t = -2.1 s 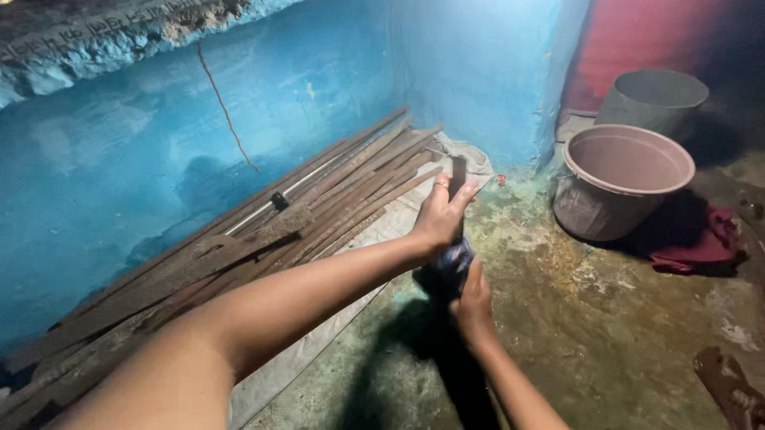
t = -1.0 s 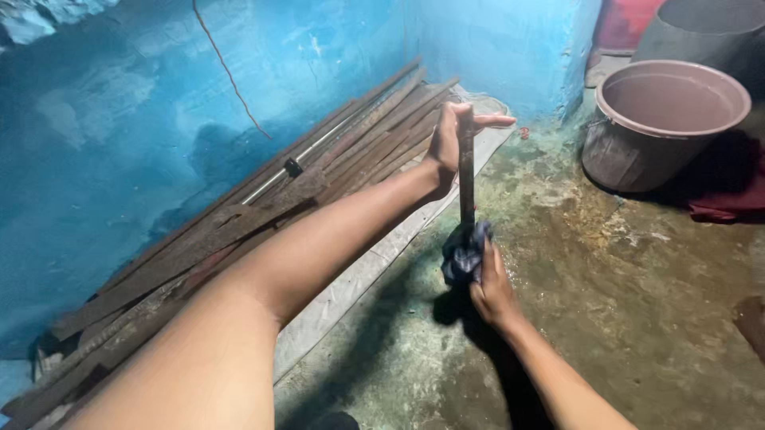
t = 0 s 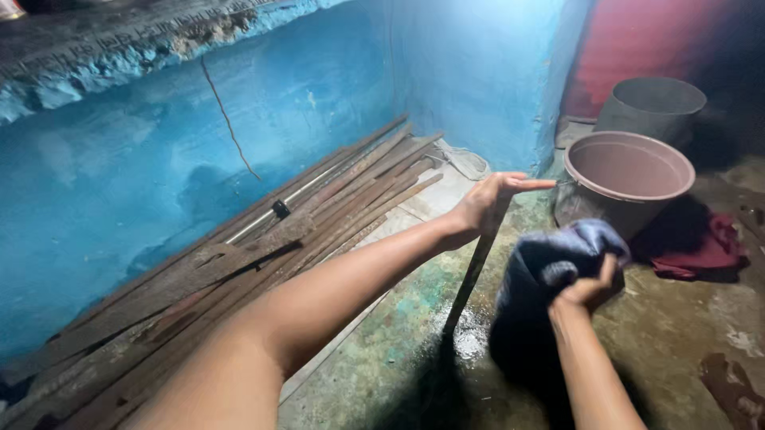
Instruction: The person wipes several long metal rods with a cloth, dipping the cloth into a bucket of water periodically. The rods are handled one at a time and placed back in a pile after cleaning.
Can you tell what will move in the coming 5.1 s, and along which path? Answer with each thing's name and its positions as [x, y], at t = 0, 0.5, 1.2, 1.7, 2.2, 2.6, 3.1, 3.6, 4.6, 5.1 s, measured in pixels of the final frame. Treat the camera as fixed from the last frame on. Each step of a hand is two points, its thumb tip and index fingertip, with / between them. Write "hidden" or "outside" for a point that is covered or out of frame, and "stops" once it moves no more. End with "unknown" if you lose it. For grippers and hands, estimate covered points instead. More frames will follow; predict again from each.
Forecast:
dark blue cloth: [552, 269] [569, 222] outside outside [736, 294] [565, 268] [463, 237] [416, 252] stops
thin flat metal strip: [477, 260] [502, 303] outside outside outside stops
wide rusty angle iron bar: [170, 290] [170, 290] [170, 290] [170, 290] [170, 290] [170, 290] [170, 290] [170, 290] [171, 273] [178, 276]
left hand: [506, 183]/[546, 185] [546, 247]/[517, 206] [764, 303]/[748, 291] outside/[731, 369] [585, 291]/[572, 287] [425, 245]/[405, 242] [317, 267]/[314, 261] [353, 274]/[351, 260] [291, 260]/[277, 233] [227, 290]/[203, 264]
right hand: [564, 252]/[569, 234] [606, 210]/[589, 221] outside outside [677, 263]/[684, 257] [538, 252]/[543, 244] [444, 235]/[445, 225] [420, 280]/[404, 263] [356, 247]/[341, 216] [280, 270]/[260, 239]

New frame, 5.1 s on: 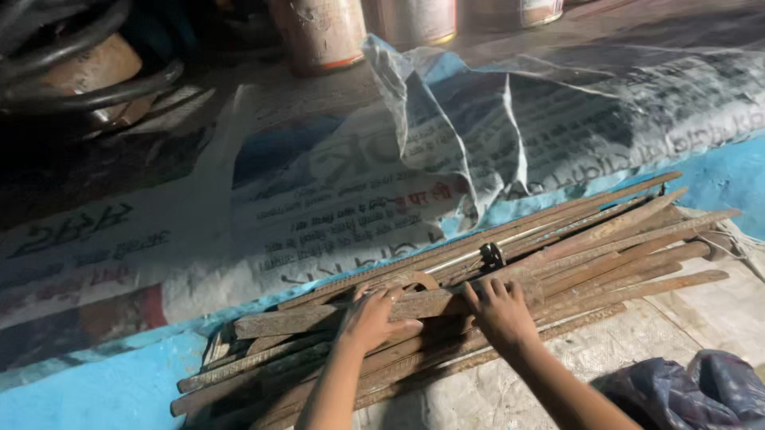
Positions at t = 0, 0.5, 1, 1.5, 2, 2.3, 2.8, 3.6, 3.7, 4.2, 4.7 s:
dark blue cloth: [687, 392] [687, 392] [687, 392] [687, 392] [687, 392] [687, 392] [687, 392] [687, 392] [687, 392] [695, 413] [604, 397]
wide rusty angle iron bar: [400, 307] [398, 318] [402, 352] [400, 342] [409, 343] [526, 366] outside outside outside outside outside
left hand: [420, 323]/[402, 284] [403, 318]/[403, 299] [405, 352]/[396, 302] [370, 353]/[355, 305] [375, 358]/[364, 303] [478, 376]/[448, 324] outside outside outside outside/[607, 406] [531, 362]/[540, 356]
right hand: [476, 321]/[464, 279] [488, 330]/[462, 290] [494, 370]/[480, 335] [486, 371]/[489, 340] [509, 358]/[507, 335] [661, 396]/[655, 367] outside outside outside outside/[710, 376] [595, 392]/[578, 362]

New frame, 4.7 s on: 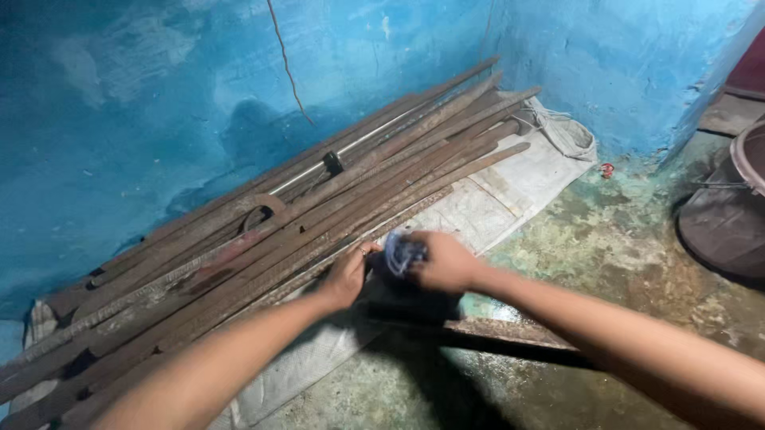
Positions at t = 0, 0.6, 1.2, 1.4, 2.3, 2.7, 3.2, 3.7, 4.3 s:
dark blue cloth: [409, 275] [451, 303] [460, 316] [545, 332] [664, 330] [729, 346] [630, 329] [638, 323] [704, 349]
wide rusty angle iron bar: [508, 333] [573, 336] [556, 335] [556, 341] [608, 352] [624, 352] [638, 351] [627, 355] [609, 350]
left hand: [371, 261]/[382, 254] [415, 313]/[411, 280] [399, 344]/[414, 309] [410, 344]/[410, 313] [516, 353]/[529, 302] [544, 371]/[545, 306] [535, 373]/[543, 300] [540, 364]/[555, 334] [533, 364]/[544, 341]
right hand: [420, 273]/[408, 250] [488, 313]/[470, 288] [462, 361]/[452, 325] [565, 375]/[558, 331] [607, 351]/[597, 323] [721, 373]/[705, 336] [595, 358]/[577, 328] [635, 345]/[629, 320] [729, 413]/[711, 385]

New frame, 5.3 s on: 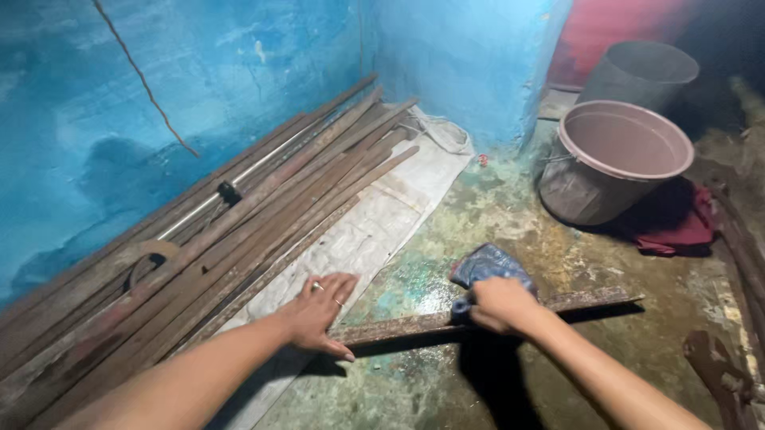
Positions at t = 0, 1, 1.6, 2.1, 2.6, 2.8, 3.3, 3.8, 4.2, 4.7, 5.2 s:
dark blue cloth: [488, 275] [541, 275] [480, 291] [389, 307] [451, 297] [442, 295] [581, 239] [413, 291] [563, 251] [498, 278] [548, 388]
wide rusty angle iron bar: [478, 317] [459, 316] [487, 305] [475, 298] [479, 295] [478, 300] [477, 291] [470, 306] [465, 299] [460, 302] [484, 269]
left hand: [353, 360]/[358, 276] [344, 352]/[353, 314] [353, 322]/[353, 319] [356, 255]/[370, 303] [368, 260]/[358, 335] [372, 273]/[355, 335] [376, 293]/[354, 334] [374, 301]/[349, 342] [373, 297]/[353, 341] [386, 301]/[356, 319] [395, 284]/[357, 271]
right hand: [470, 310]/[477, 303] [581, 261]/[578, 252] [473, 291]/[467, 270] [337, 347]/[331, 315] [433, 336]/[429, 300] [386, 353]/[364, 313] [591, 275]/[604, 250] [382, 318]/[375, 286] [602, 279]/[592, 252] [473, 327]/[466, 295] [581, 401]/[522, 323]

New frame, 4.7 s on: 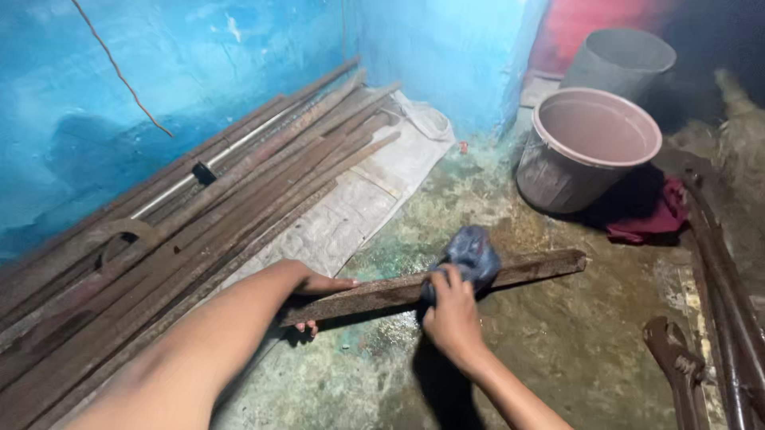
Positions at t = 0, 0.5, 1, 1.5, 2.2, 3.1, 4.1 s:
dark blue cloth: [466, 263] [507, 365] [631, 391] [631, 391] [631, 391] [563, 390] [618, 84]
wide rusty angle iron bar: [433, 287] [449, 252] [545, 206] outside [706, 329] [684, 363] hidden
left hand: [360, 284]/[332, 302] [364, 266]/[328, 253] [535, 174]/[506, 178] outside [694, 351]/[661, 330] [565, 296]/[561, 287] [598, 131]/[582, 79]
right hand: [441, 309]/[436, 279] [534, 376]/[485, 304] [557, 236]/[563, 221] outside [718, 293]/[731, 276] [686, 316]/[680, 310] [631, 84]/[605, 71]

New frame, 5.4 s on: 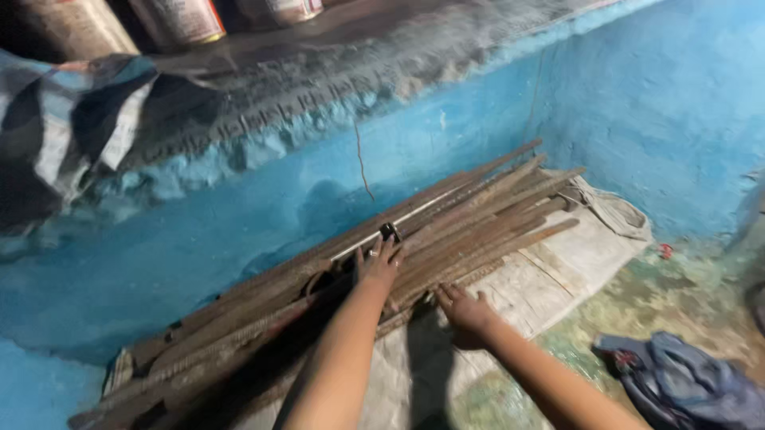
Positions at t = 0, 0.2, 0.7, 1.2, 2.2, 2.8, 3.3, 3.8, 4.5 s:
dark blue cloth: [687, 382] [687, 382] [687, 382] [687, 382] [687, 382] [687, 382] [687, 382] [687, 382] outside
rusty ribbed rebar rod: hidden hidden hidden hidden [387, 322] [405, 355] [415, 378] [473, 360] [518, 360]
left hand: [394, 299]/[406, 245] [381, 316]/[390, 244] [362, 284]/[363, 270] [363, 276]/[362, 263] [369, 327]/[362, 251] [369, 325]/[363, 253] [387, 307]/[371, 251] [437, 389]/[420, 377] [502, 368]/[477, 366]
right hand: [451, 329]/[438, 285] [420, 320]/[400, 277] [406, 289]/[405, 248] [409, 285]/[403, 248] [406, 321]/[399, 300] [407, 360]/[416, 325] [433, 374]/[423, 358] [493, 363]/[484, 344] outside

